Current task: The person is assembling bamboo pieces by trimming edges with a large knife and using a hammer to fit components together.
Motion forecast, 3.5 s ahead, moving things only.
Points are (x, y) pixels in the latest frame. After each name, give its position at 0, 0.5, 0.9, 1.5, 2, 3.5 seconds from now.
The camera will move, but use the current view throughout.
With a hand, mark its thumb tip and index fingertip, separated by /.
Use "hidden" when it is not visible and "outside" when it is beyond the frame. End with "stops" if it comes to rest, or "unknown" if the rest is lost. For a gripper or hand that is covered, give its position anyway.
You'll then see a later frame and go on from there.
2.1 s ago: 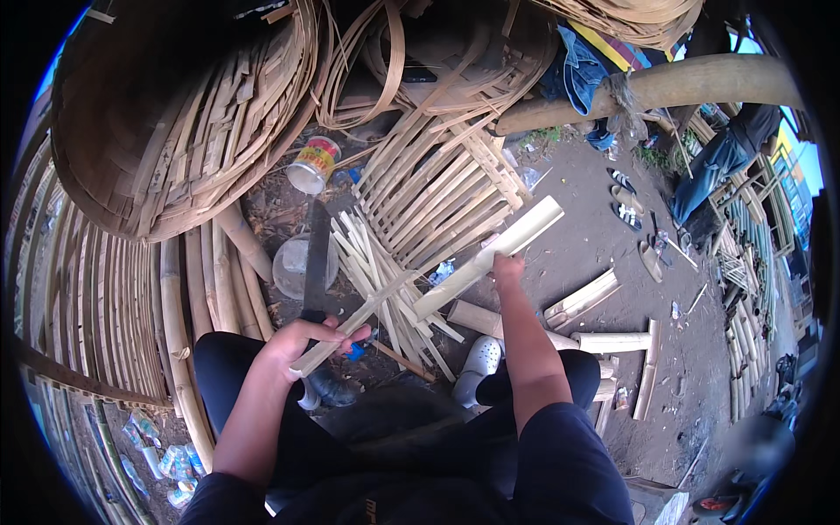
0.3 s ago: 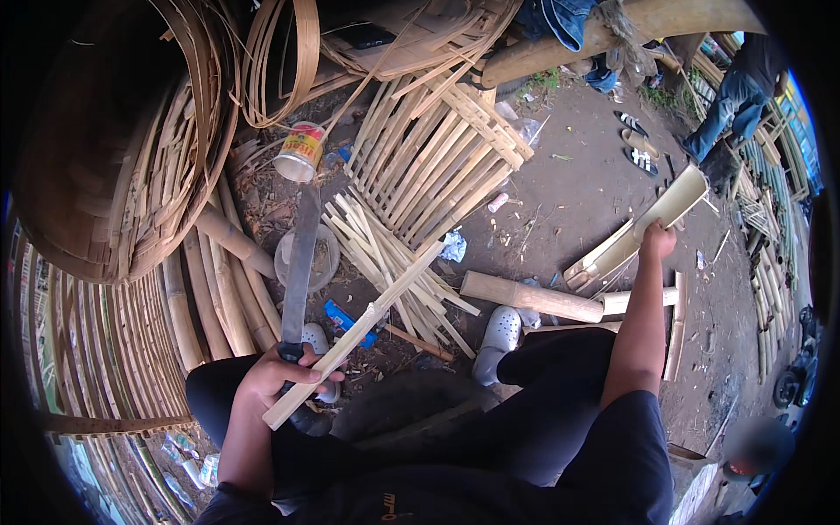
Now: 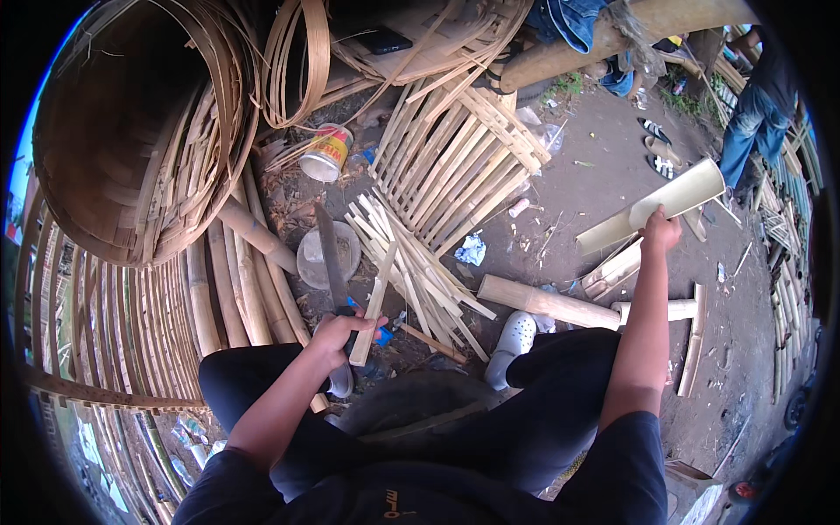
large knife with black handle: (335, 278) (357, 219) (343, 273) (314, 283) (275, 270) (311, 280)
wide split bamboo piece: (650, 210) (646, 191) (604, 183) (406, 265) (362, 246) (320, 267)
narrow bamboo strip: (374, 303) (391, 195) (394, 209) stops
left hand: (372, 323)/(359, 316) (387, 232)/(384, 236) (357, 300)/(358, 301) (335, 323)/(326, 332) (309, 312)/(303, 320) (322, 308)/(333, 317)
right hand: (660, 205)/(660, 209) (646, 190)/(647, 192) (602, 188)/(598, 189) (412, 265)/(425, 263) (366, 253)/(383, 257) (386, 283)/(405, 274)

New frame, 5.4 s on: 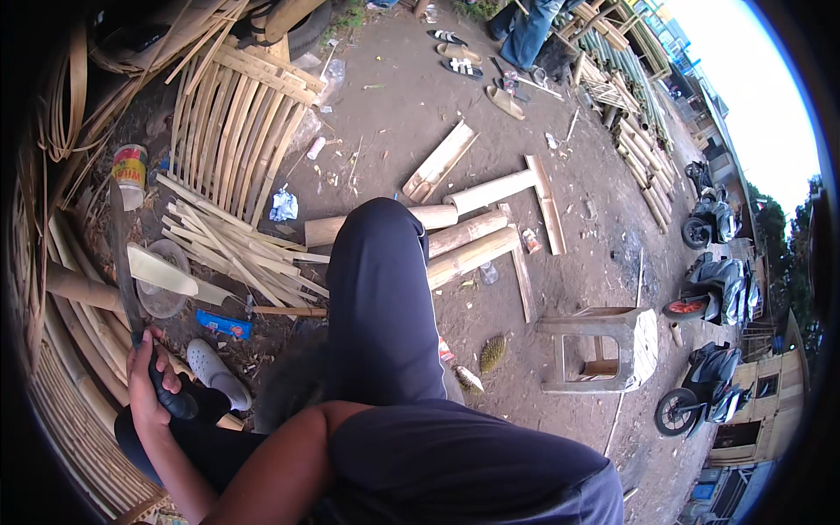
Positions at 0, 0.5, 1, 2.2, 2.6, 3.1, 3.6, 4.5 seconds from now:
wide split bamboo piece: (177, 278) (175, 280) (174, 283) (145, 273) (144, 272) (138, 291) (133, 304) (134, 302)
hammer with wooden handle: (282, 311) (282, 311) (282, 311) (284, 311) (284, 307) (267, 315) (87, 171) (102, 223)
left hand: (142, 332)/(156, 337) (141, 334)/(155, 337) (144, 337)/(156, 339) (168, 351)/(170, 341) (170, 344)/(173, 344) (168, 328)/(175, 331) (161, 335)/(165, 341) (165, 337)/(168, 346)

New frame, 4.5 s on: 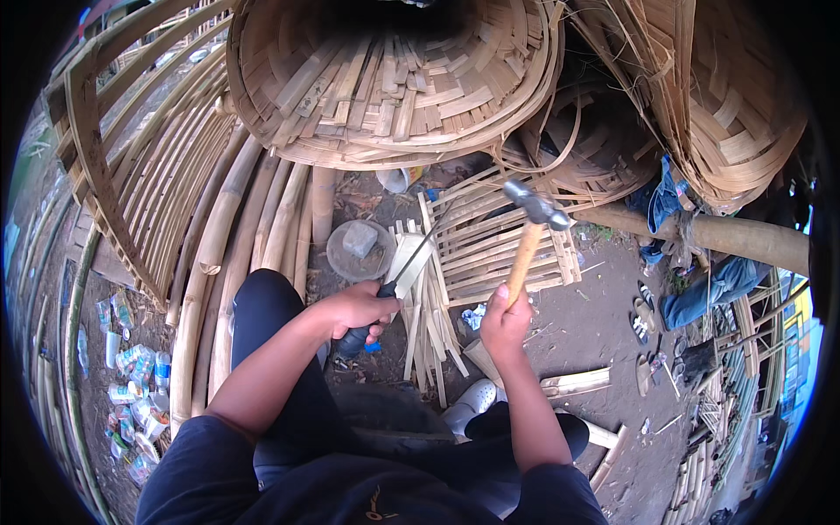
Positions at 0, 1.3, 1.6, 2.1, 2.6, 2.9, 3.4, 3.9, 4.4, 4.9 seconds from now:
large knife with black handle: (404, 268) (421, 298) (419, 285) (416, 281) (411, 277) (399, 272) (406, 277) (407, 281) (405, 267) (407, 259)
wide split bamboo piece: (408, 265) (417, 287) (416, 278) (415, 275) (413, 272) (402, 268) (405, 272) (409, 271) (425, 264) (421, 258)
hammer with wooden handle: (525, 253) (479, 261) (533, 283) (532, 276) (564, 282) (515, 247) (519, 248) (448, 284) (462, 271) (480, 259)
left hand: (400, 305)/(390, 309) (416, 329)/(394, 338) (411, 322)/(394, 332) (409, 317)/(390, 330) (403, 312)/(386, 323) (393, 311)/(377, 321) (396, 318)/(379, 328) (402, 331)/(391, 329) (387, 301)/(366, 307) (390, 296)/(369, 302)
right hand: (494, 288)/(494, 297) (486, 296)/(494, 307) (498, 306)/(502, 314) (507, 303)/(507, 315) (509, 301)/(508, 314) (515, 291)/(519, 306) (516, 293)/(520, 307) (457, 318)/(465, 329) (466, 305)/(472, 316) (488, 299)/(495, 310)

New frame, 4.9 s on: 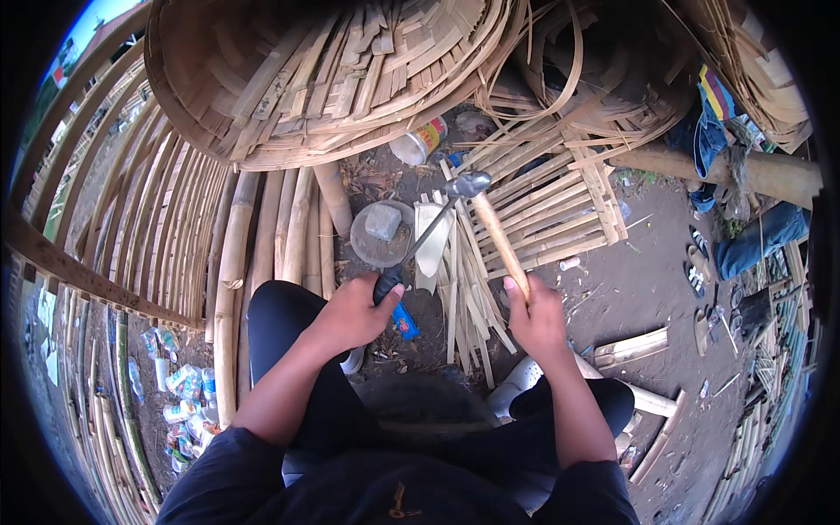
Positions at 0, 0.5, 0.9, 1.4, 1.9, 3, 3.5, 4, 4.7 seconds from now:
large knife with black handle: (415, 247) (421, 256) (427, 258) (413, 243) (431, 263) (435, 258) (437, 259) (434, 269) (425, 258)
hammer with wooden handle: (497, 236) (478, 240) (484, 247) (506, 243) (573, 207) (587, 254) (517, 266) (479, 281) (535, 230)
left hand: (399, 292)/(379, 300) (409, 297)/(387, 308) (411, 294)/(388, 305) (402, 285)/(379, 292) (416, 295)/(393, 303) (416, 292)/(392, 298) (420, 290)/(396, 302) (413, 316)/(386, 302) (387, 309)/(377, 292)
right hand: (514, 283)/(526, 293) (489, 290)/(500, 300) (503, 293)/(518, 304) (516, 293)/(528, 302) (552, 272)/(555, 288) (529, 294)/(533, 305) (514, 309)/(520, 319) (498, 314)/(506, 323) (529, 288)/(535, 305)

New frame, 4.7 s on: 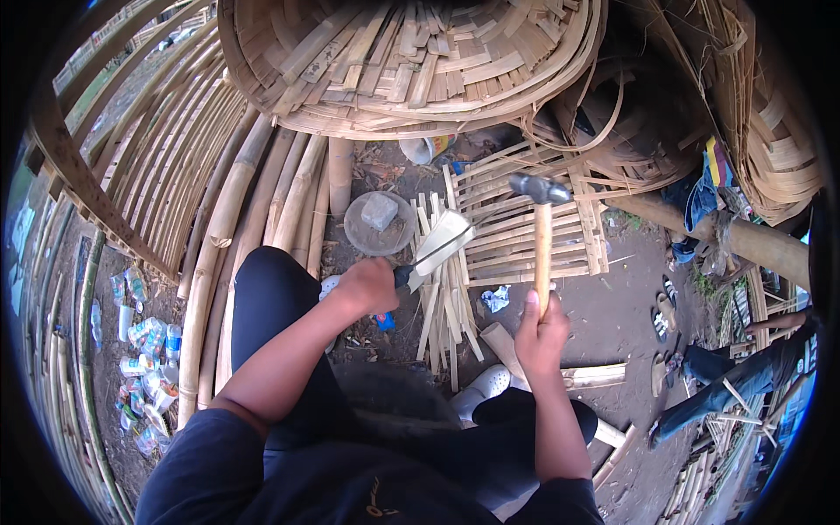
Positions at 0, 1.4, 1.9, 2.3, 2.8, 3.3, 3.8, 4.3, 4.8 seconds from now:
wide split bamboo piece: (438, 245) (437, 239) (439, 239) (439, 237) (439, 232) (452, 244) (447, 237) (459, 249) (441, 235)
hammer with wooden handle: (542, 247) (548, 245) (537, 231) (485, 262) (479, 268) (465, 268) (479, 269) (460, 281) (466, 288)
left hand: (385, 295)/(376, 276) (381, 286)/(370, 271) (385, 286)/(372, 271) (386, 281)/(376, 266) (390, 274)/(379, 260) (398, 285)/(388, 268) (394, 280)/(385, 268) (394, 289)/(388, 277) (386, 285)/(379, 283)
right hand: (528, 297)/(529, 314) (535, 293)/(538, 310) (533, 277)/(539, 295) (491, 298)/(498, 310) (483, 303)/(489, 315) (469, 299)/(477, 312) (479, 303)/(485, 315) (463, 314)/(471, 323) (466, 321)/(474, 331)

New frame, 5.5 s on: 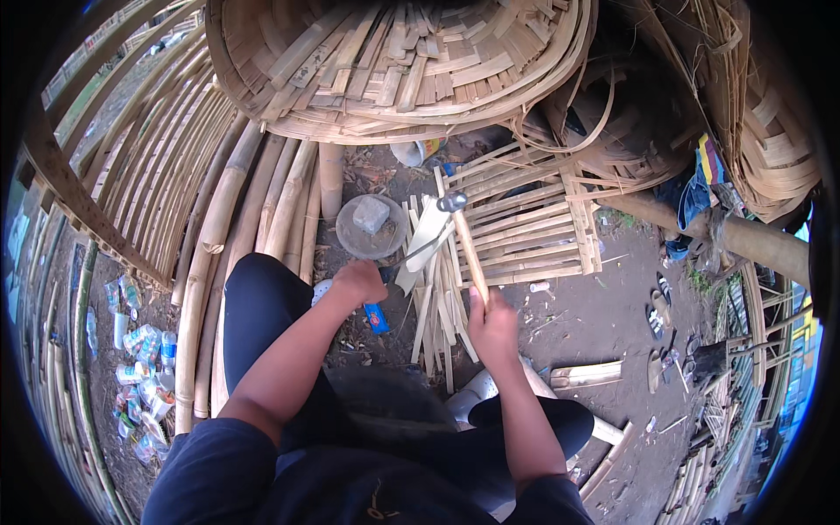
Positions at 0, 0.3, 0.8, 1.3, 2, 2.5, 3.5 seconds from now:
large knife with black handle: (413, 253) (420, 254) (427, 254) (406, 255) (406, 256) (408, 254) (399, 268)
hammer with wooden handle: (469, 249) (475, 270) (510, 278) (637, 269) (508, 263) (509, 258) (468, 292)
left hand: (371, 288)/(363, 284) (382, 289)/(368, 287) (386, 291)/(378, 287) (361, 294)/(353, 293) (360, 289)/(350, 282) (374, 287)/(362, 276) (356, 279)/(352, 268)
right hand: (474, 294)/(484, 307) (468, 307)/(473, 316) (486, 300)/(488, 307) (585, 271)/(565, 270) (488, 284)/(488, 287) (508, 293)/(509, 310) (469, 323)/(474, 334)

